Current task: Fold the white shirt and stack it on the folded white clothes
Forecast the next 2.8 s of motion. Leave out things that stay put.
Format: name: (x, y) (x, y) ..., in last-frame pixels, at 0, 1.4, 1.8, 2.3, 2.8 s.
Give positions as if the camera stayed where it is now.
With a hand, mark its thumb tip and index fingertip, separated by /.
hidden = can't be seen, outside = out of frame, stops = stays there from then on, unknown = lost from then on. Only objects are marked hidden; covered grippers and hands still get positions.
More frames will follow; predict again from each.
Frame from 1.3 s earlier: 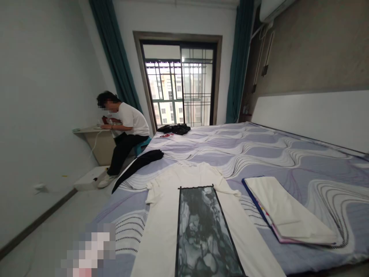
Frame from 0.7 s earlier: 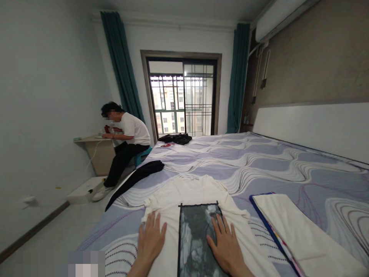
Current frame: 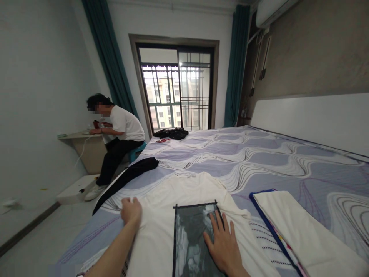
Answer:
white T-shirt with grey graphic: (191, 232) (201, 227) (199, 229) (198, 227) (194, 214)
left hand: (145, 194)/(142, 196) (158, 225)/(161, 217) (158, 225)/(162, 218) (156, 225)/(160, 220) (166, 190)/(162, 187)
right hand: (206, 233)/(211, 215) (233, 193)/(238, 195) (231, 190)/(232, 182) (225, 226)/(221, 211) (215, 184)/(223, 176)

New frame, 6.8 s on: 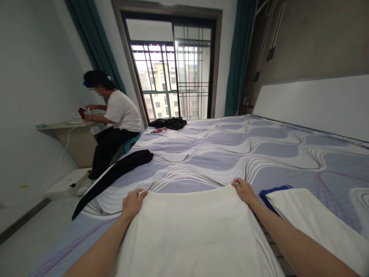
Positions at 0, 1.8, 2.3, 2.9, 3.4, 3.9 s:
white T-shirt with grey graphic: (193, 235) (188, 264) (192, 261) (195, 260) (193, 240) (192, 234)
right hand: (234, 183)/(233, 184) outside outside (258, 248)/(257, 254) (239, 212)/(243, 201) (236, 189)/(234, 189)

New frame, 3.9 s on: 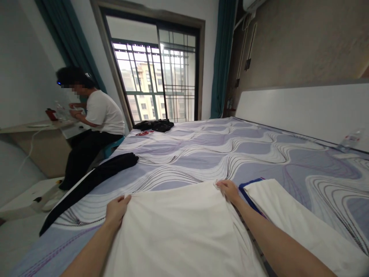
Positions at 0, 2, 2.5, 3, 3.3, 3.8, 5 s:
white T-shirt with grey graphic: (179, 232) outside outside outside outside outside outside
right hand: (219, 185)/(217, 185) outside (195, 273)/(196, 240) (238, 240)/(239, 219) (239, 239)/(240, 219) outside outside

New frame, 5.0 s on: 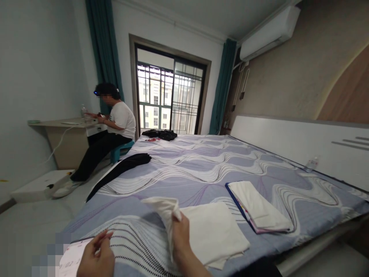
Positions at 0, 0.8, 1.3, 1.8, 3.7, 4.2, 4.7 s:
white T-shirt with grey graphic: (205, 232) (215, 232) (213, 222) (198, 227) (235, 211) (273, 205) (259, 201)
left hand: (109, 238)/(109, 233) (188, 237)/(182, 233) (196, 214)/(193, 218) (181, 224)/(182, 214) unknown
right hand: (173, 214)/(167, 214) (231, 220)/(227, 223) (233, 224)/(235, 220) (185, 231)/(181, 213) (250, 210)/(246, 209) (287, 181)/(283, 184) (241, 193)/(242, 186)

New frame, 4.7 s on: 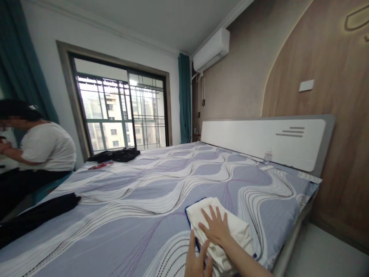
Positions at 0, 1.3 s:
left hand: (208, 260)/(208, 246) outside
right hand: (199, 228)/(202, 213) outside

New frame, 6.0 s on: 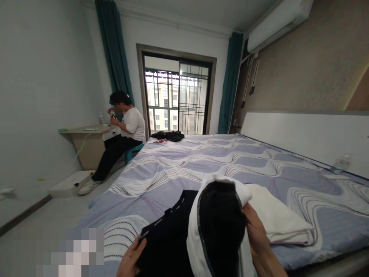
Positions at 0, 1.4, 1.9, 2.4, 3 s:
black shirt with red logo: (193, 235) (180, 260) (181, 237) (181, 214) (184, 217)
right hand: (237, 206)/(228, 202) (196, 220)/(196, 215) unknown

